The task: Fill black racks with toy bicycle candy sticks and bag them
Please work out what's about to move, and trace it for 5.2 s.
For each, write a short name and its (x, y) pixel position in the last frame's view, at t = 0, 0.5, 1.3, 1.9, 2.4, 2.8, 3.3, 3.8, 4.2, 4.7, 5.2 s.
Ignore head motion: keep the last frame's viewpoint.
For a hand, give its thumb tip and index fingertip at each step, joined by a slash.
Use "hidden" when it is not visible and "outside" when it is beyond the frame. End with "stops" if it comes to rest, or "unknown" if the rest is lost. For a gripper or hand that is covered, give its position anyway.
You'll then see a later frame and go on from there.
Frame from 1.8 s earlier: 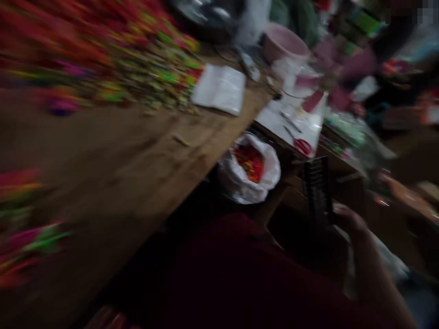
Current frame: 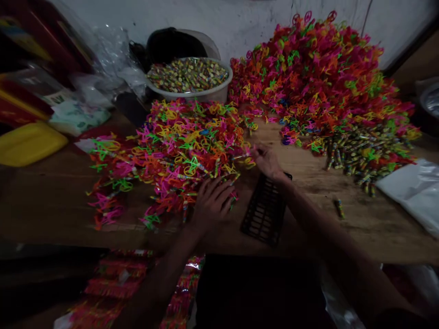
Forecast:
black plastic rack: (266, 208) (266, 208) (266, 208) (266, 208) (266, 208) (266, 203) (285, 213) stops
pink and yellow toy bicycle candy stick bunch: hidden (293, 144) (296, 150) (297, 180) (304, 182) (290, 193) (301, 192) stops
orange, pink and yellow toy bicycle candy stick bunch: (247, 155) (266, 160) (266, 160) (266, 160) (266, 160) (267, 158) (258, 156) (264, 155) (265, 160) (268, 164) (265, 169)
left hand: (230, 197)/(236, 188) (237, 191)/(241, 185) (236, 171)/(232, 162) (250, 169)/(253, 162) (271, 166)/(267, 170) (276, 168)/(269, 169) (267, 167)/(266, 166) (273, 167)/(272, 165) (276, 172)/(272, 170) (278, 174)/(272, 173) (277, 179)/(271, 175)
right hand: (252, 148)/(250, 153) (295, 143)/(296, 150) (300, 153)/(297, 149) (305, 188)/(302, 185) (309, 189)/(310, 188) (290, 196)/(287, 201) (298, 199)/(298, 205) (299, 200)/(296, 203) stops

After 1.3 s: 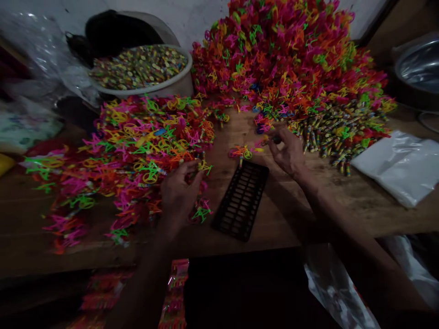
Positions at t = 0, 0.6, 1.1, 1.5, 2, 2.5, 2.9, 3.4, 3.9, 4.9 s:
black plastic rack: (241, 200) (241, 200) (241, 200) (240, 200) (262, 207) (262, 207) (262, 208) (263, 208) (264, 208) (282, 203)
pink and yellow toy bicycle candy stick bunch: (265, 141) (272, 171) (279, 172) (260, 187) (272, 184) (274, 183) (272, 183) (272, 182) (271, 183) (298, 171)
orange, pink and yellow toy bicycle candy stick bunch: (241, 154) (241, 154) (241, 154) (239, 152) (228, 152) (236, 150) (238, 155) (241, 158) (240, 164) (248, 174)
left hand: (201, 172)/(198, 163) (220, 167)/(224, 158) (245, 161)/(240, 165) (246, 163)/(240, 164) (236, 163)/(236, 162) (245, 161)/(244, 159) (248, 166)/(245, 165) (249, 168)/(244, 168) (249, 173)/(245, 170) (253, 187)/(251, 167)
right hand: (269, 143)/(266, 139) (280, 179)/(278, 175) (284, 179)/(285, 178) (261, 191)/(258, 196) (269, 193)/(272, 198) (271, 193)/(269, 196) (270, 193)/(267, 195) (270, 193)/(268, 196) (270, 193)/(268, 196) (285, 176)/(283, 177)

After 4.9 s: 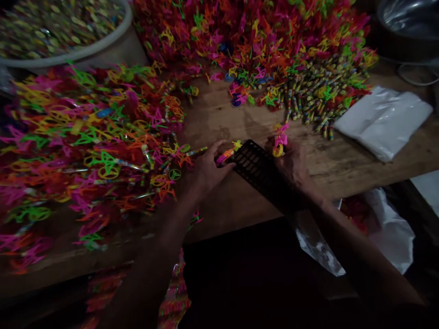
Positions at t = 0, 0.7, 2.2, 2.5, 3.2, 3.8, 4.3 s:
pink and yellow toy bicycle candy stick bunch: (280, 140) (265, 131) (249, 128) (251, 125) (249, 129) stops
orange, pink and yellow toy bicycle candy stick bunch: (228, 153) (236, 145) hidden hidden (231, 147) stops
left hand: (234, 164)/(229, 143) (235, 151)/(241, 135) (251, 134)/(252, 122) unknown
right hand: (266, 147)/(265, 149) (253, 136)/(250, 140) (246, 138)/(243, 141) (246, 137)/(243, 139) (245, 141)/(243, 136) (247, 141)/(243, 140) (249, 140)/(247, 142)

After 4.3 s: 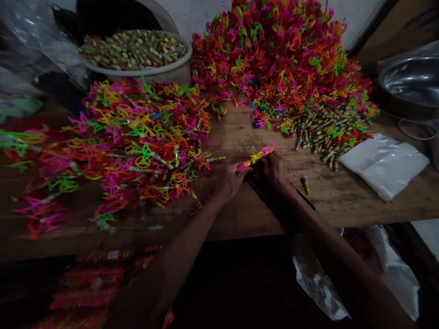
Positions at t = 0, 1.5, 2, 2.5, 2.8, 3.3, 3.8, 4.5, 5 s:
orange, pink and green toy bicycle candy stick bunch: hidden hidden hidden hidden (205, 163) (210, 166) (246, 196) (255, 170) (256, 169)
yellow, green and red toy bicycle candy stick bunch: hidden hidden hidden hidden hidden (191, 155) (193, 150) (216, 155) (213, 160)
left hand: (250, 168)/(248, 170) (255, 164)/(254, 155) (252, 170)/(248, 150) (189, 166)/(195, 163) (187, 165)/(192, 160) (194, 168)/(196, 161) (200, 153)/(202, 155) (222, 160)/(221, 161) (220, 162)/(221, 165)
right hand: (263, 159)/(260, 160) (261, 158)/(258, 158) (263, 159)/(261, 160) (219, 190)/(213, 186) (215, 175)/(214, 171) (218, 177)/(216, 174) (243, 197)/(237, 198) (252, 174)/(251, 179) (255, 171)/(252, 174)

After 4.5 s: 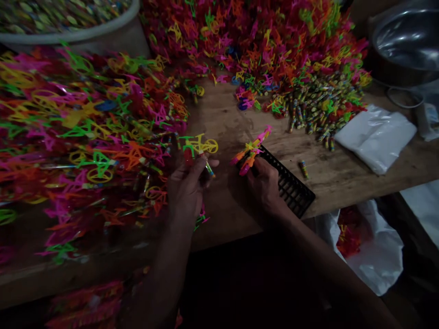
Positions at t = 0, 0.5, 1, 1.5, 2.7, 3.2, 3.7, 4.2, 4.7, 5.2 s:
black plastic rack: (281, 182) (282, 183) (279, 182) (285, 179) (288, 173) (283, 176) (285, 175) (283, 175) stops
pink and yellow toy bicycle candy stick bunch: (262, 136) (263, 136) (262, 136) (267, 137) (258, 131) (255, 133) (259, 133) (256, 132) stops
orange, pink and yellow toy bicycle candy stick bunch: (242, 154) (244, 155) (243, 154) (248, 154) (247, 145) (243, 148) (247, 148) hidden hidden hidden
orange, pink and green toy bicycle candy stick bunch: (249, 162) (250, 160) (243, 161) (247, 160) (246, 149) (242, 152) (246, 153) hidden hidden hidden
yellow, green and red toy bicycle candy stick bunch: (200, 150) (197, 158) (189, 155) (263, 189) (270, 146) (263, 152) (279, 144) (266, 139) (256, 140) (251, 143)
left hand: (208, 156)/(207, 157) (207, 159)/(208, 162) (213, 165)/(203, 162) (267, 203)/(257, 203) (253, 147)/(245, 148) (248, 150)/(239, 144) (252, 155)/(245, 128) (250, 148)/(251, 137) (249, 148)/(249, 139) (254, 150)/(249, 138)
right hand: (247, 166)/(245, 171) (249, 162)/(246, 166) (245, 165)/(241, 164) (270, 195)/(258, 195) (272, 154)/(262, 149) (275, 159)/(266, 158) (274, 156)/(273, 150) (261, 144)/(254, 145) (256, 147)/(250, 143) (254, 148)/(249, 144)

